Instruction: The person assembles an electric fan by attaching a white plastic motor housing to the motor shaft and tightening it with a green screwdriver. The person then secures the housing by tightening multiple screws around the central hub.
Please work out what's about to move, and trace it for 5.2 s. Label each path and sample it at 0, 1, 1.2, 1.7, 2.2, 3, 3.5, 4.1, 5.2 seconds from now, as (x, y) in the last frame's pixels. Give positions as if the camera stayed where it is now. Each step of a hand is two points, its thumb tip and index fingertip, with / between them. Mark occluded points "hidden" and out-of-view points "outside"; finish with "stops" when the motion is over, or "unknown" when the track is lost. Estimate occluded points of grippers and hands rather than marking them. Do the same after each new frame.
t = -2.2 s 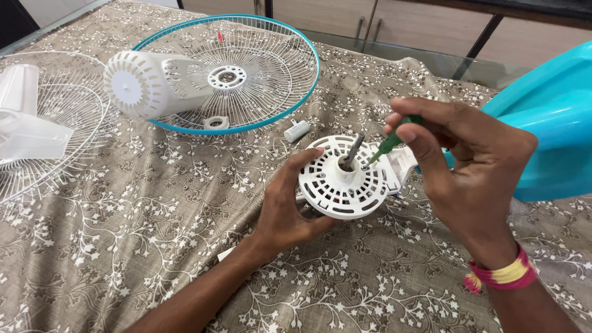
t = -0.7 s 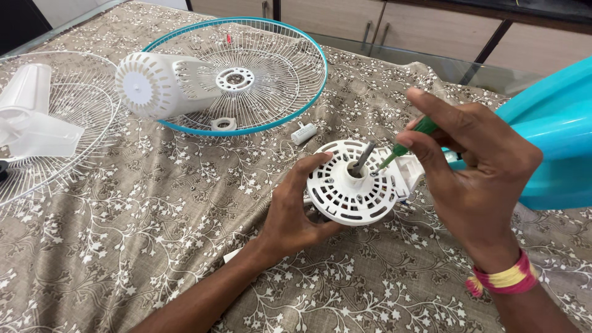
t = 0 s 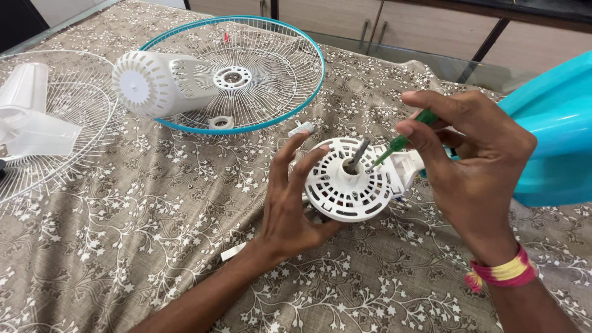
green screwdriver: (401, 141) (399, 130) (403, 126) (403, 130) (403, 132) (402, 133) (403, 133) (401, 134) (399, 137)
round white slotted motor housing: (348, 181) (353, 175) (352, 166) (347, 178) stops
left hand: (346, 218)/(320, 151) (364, 212)/(346, 177) (365, 212)/(364, 180) (368, 220)/(384, 197) (389, 207)/(383, 195) (399, 217)/(383, 208) (389, 219)/(383, 199) (394, 226)/(385, 218) (395, 222)/(386, 215)
right hand: (397, 123)/(410, 91) (396, 109)/(397, 79) (407, 105)/(400, 72) (407, 103)/(401, 74) (408, 107)/(403, 78) (406, 107)/(399, 79) (406, 109)/(398, 79) (404, 112)/(396, 82) (402, 120)/(392, 82)

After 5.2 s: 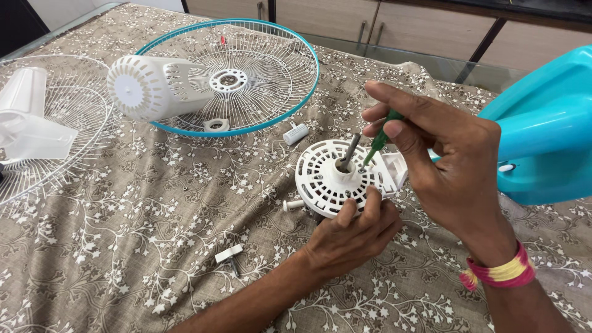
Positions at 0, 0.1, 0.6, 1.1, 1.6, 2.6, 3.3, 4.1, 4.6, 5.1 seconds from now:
left hand: (386, 223)/(377, 215) (384, 222)/(375, 213) (387, 229)/(374, 224) (383, 232)/(374, 225) (382, 231)/(369, 227) (387, 236)/(370, 230) (392, 227)/(388, 210) (381, 219)/(368, 212) (389, 227)/(377, 219) (380, 226)/(369, 215)

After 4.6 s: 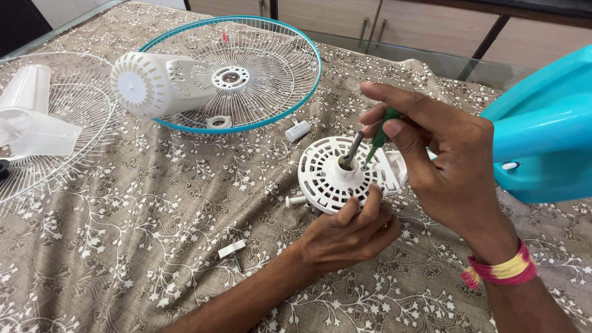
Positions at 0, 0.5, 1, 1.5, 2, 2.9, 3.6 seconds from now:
green screwdriver: (381, 136) (380, 135) (380, 135) (398, 134) (383, 141) (390, 135) (385, 134)
left hand: (390, 224)/(378, 216) (380, 223)/(370, 212) (390, 223)/(384, 209) (396, 226)/(393, 210) (393, 225)/(392, 205) (388, 226)/(389, 207) (370, 206)/(374, 192)
right hand: (384, 120)/(369, 86) (387, 124)/(371, 80) (384, 125)/(368, 81) (368, 132)/(385, 85) (384, 124)/(380, 96) (371, 128)/(385, 83) (373, 127)/(385, 81)

